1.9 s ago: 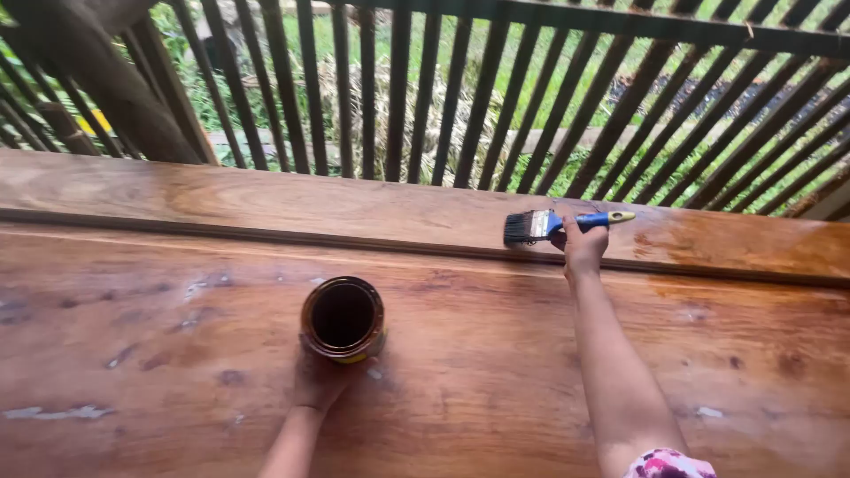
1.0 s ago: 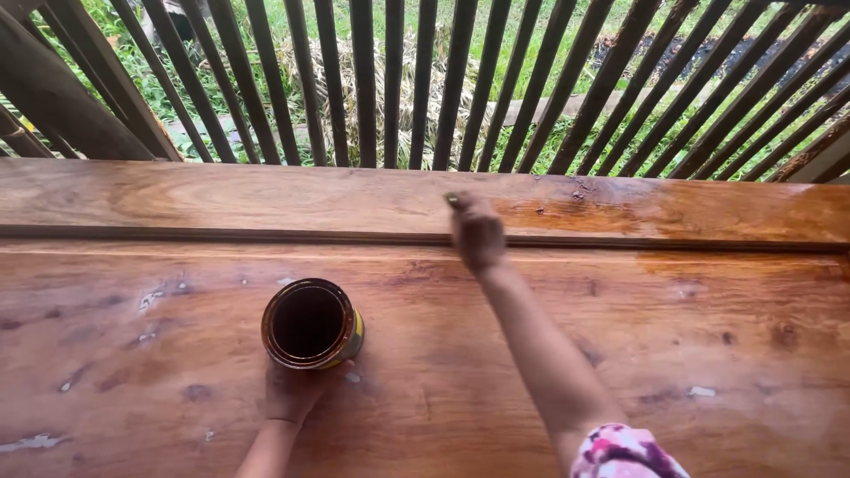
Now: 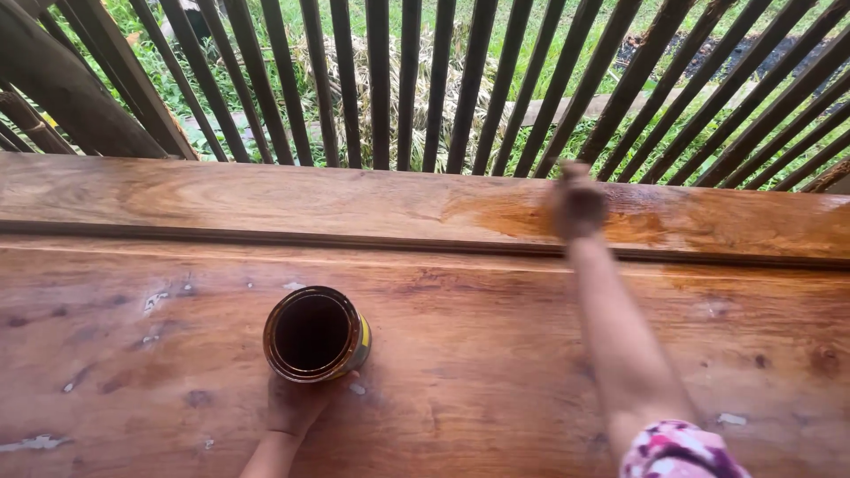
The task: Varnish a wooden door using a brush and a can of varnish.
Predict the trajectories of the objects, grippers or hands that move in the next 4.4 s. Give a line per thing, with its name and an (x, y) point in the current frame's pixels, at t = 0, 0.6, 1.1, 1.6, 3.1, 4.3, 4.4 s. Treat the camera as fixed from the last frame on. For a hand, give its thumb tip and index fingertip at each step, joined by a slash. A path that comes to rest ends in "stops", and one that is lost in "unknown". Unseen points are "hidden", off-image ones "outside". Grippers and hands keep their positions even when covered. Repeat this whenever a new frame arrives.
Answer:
blue-handled paintbrush: (574, 183) (582, 181) (598, 229) (533, 238) (736, 284) (683, 281) (742, 285)
right hand: (563, 175)/(563, 164) (593, 165)/(599, 167) (579, 234)/(581, 230) (528, 237)/(532, 234) (735, 273)/(746, 296) (690, 280)/(704, 291) (742, 273)/(749, 291)

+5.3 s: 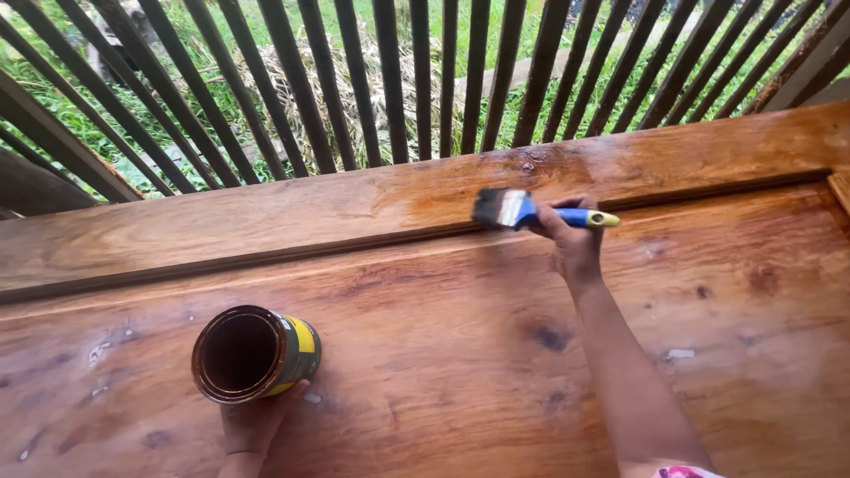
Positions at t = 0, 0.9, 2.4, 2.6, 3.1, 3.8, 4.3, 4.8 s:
blue-handled paintbrush: (538, 212) (397, 175) (254, 306) (227, 319) (217, 361) (245, 356) (204, 354) (233, 342)
left hand: (305, 388)/(264, 350) (309, 388)/(264, 353) (303, 389)/(244, 361) (306, 389)/(239, 358) stops
right hand: (545, 208)/(560, 205) (385, 172)/(390, 175) (240, 307)/(252, 294) (209, 323)/(224, 310) (205, 370)/(217, 352) (238, 371)/(241, 355) (188, 364)/(210, 344) (222, 339)/(235, 329)

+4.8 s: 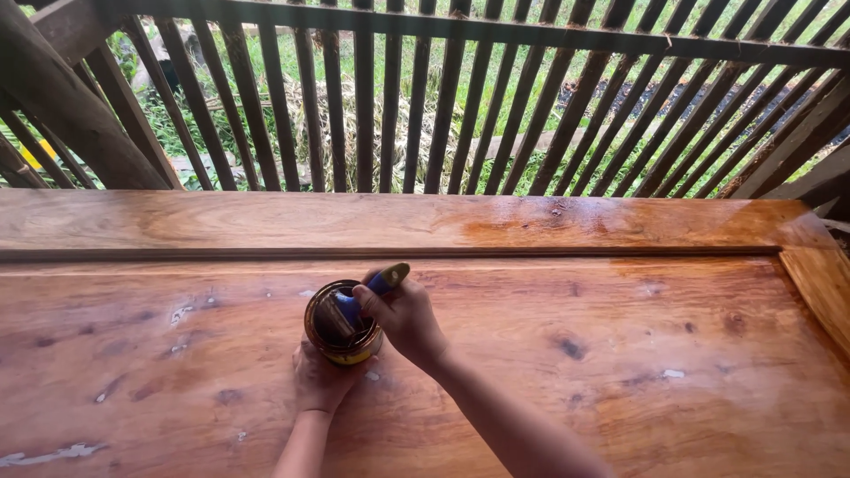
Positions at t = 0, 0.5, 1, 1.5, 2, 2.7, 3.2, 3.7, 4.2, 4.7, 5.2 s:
blue-handled paintbrush: (363, 296) (359, 305) (334, 331) (343, 327) (444, 291) (503, 254) (586, 262) (701, 255) (522, 264) (562, 250) (604, 250)
left hand: (372, 360)/(316, 324) (373, 361)/(325, 328) (366, 352)/(325, 327) (370, 357)/(326, 328) (372, 359)/(321, 330) (373, 363)/(326, 329) stops
right hand: (359, 291)/(363, 287) (349, 308)/(359, 299) (333, 353)/(333, 347) (338, 342)/(341, 335) (477, 282)/(473, 283) (510, 259)/(514, 249) (588, 274)/(593, 265) (699, 261)/(709, 257) (521, 275)/(520, 271) (570, 243)/(573, 238) (604, 253)/(609, 247)

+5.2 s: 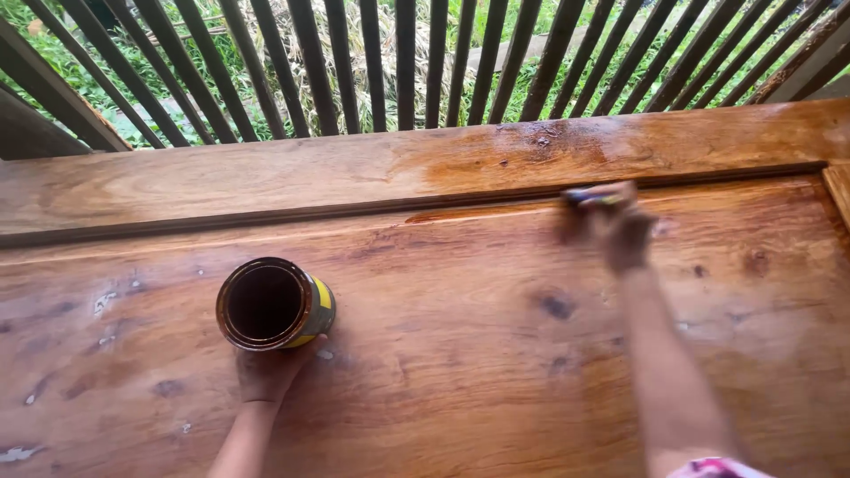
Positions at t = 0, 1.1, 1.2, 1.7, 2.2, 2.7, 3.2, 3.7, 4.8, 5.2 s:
blue-handled paintbrush: (592, 198) (544, 190) (606, 183) (643, 173) (352, 221) (487, 205) (289, 235) (380, 237) (437, 220) (380, 235)
open varnish can with yellow label: (274, 304) (270, 308) (272, 306) (271, 304) (287, 297) (235, 338) (189, 349) stops
left hand: (320, 340)/(279, 312) (318, 342)/(275, 311) (320, 341)/(275, 310) (318, 341)/(276, 312) (328, 334)/(269, 300) (275, 369)/(215, 327) (98, 372)/(17, 395) (100, 365)/(28, 385) (98, 363)/(28, 379) (101, 361)/(32, 377)
right hand: (592, 201)/(598, 194) (542, 177)/(561, 170) (611, 173)/(629, 163) (638, 166)/(658, 162) (347, 217)/(359, 208) (487, 193)/(503, 195) (287, 234)/(296, 231) (378, 237)/(388, 231) (439, 214)/(445, 214) (378, 228)/(384, 228)

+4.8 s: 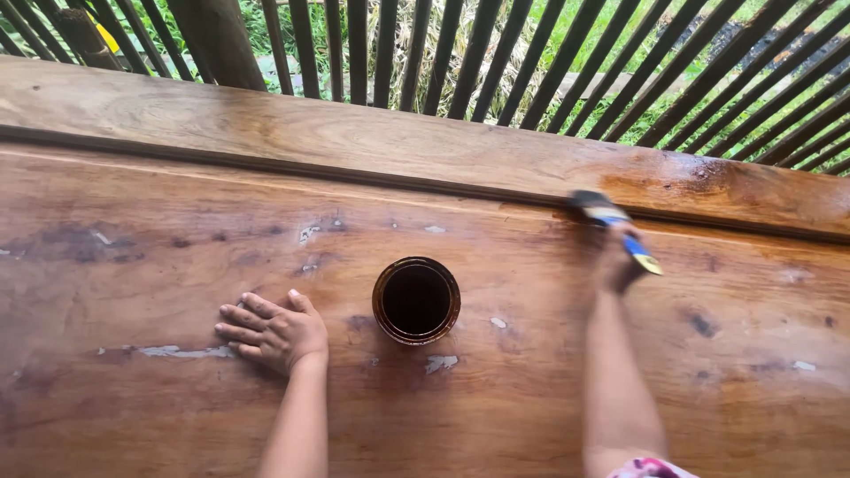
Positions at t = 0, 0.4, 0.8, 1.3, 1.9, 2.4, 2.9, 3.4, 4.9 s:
blue-handled paintbrush: (616, 228) (567, 232) (579, 193) (781, 213) (643, 228) (530, 214) (445, 275) (411, 290) (467, 300)
right hand: (621, 223)/(626, 225) (568, 225)/(570, 225) (582, 179)/(586, 192) (794, 209)/(789, 217) (649, 215)/(644, 221) (542, 200)/(540, 207) (423, 273)/(436, 275) (404, 303)/(406, 289) (461, 317)/(466, 307)

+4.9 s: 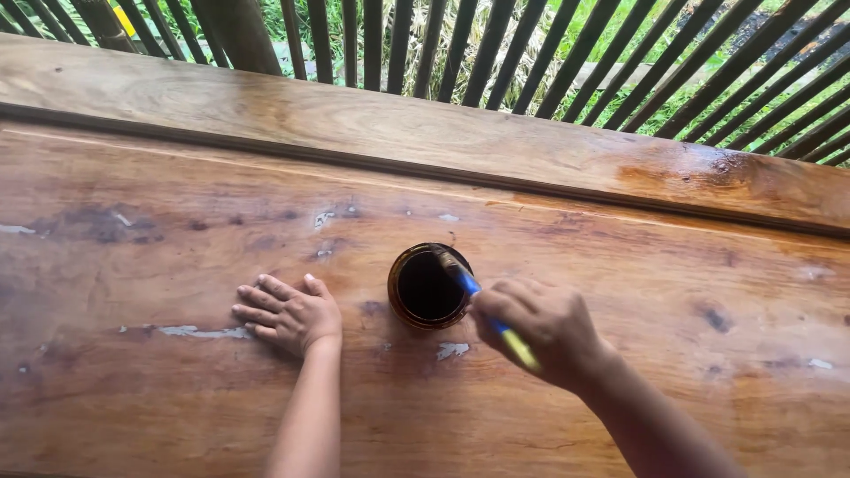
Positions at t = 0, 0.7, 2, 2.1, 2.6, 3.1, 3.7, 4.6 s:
blue-handled paintbrush: (481, 299) (528, 280) (664, 151) (578, 157) (568, 169) (591, 169) (645, 142) (499, 100)
right hand: (475, 315)/(480, 305) (546, 276)/(542, 273) (654, 144)/(658, 138) (573, 142)/(573, 145) (568, 158)/(577, 161) (583, 160)/(587, 162) (649, 129)/(659, 128) (491, 93)/(496, 92)

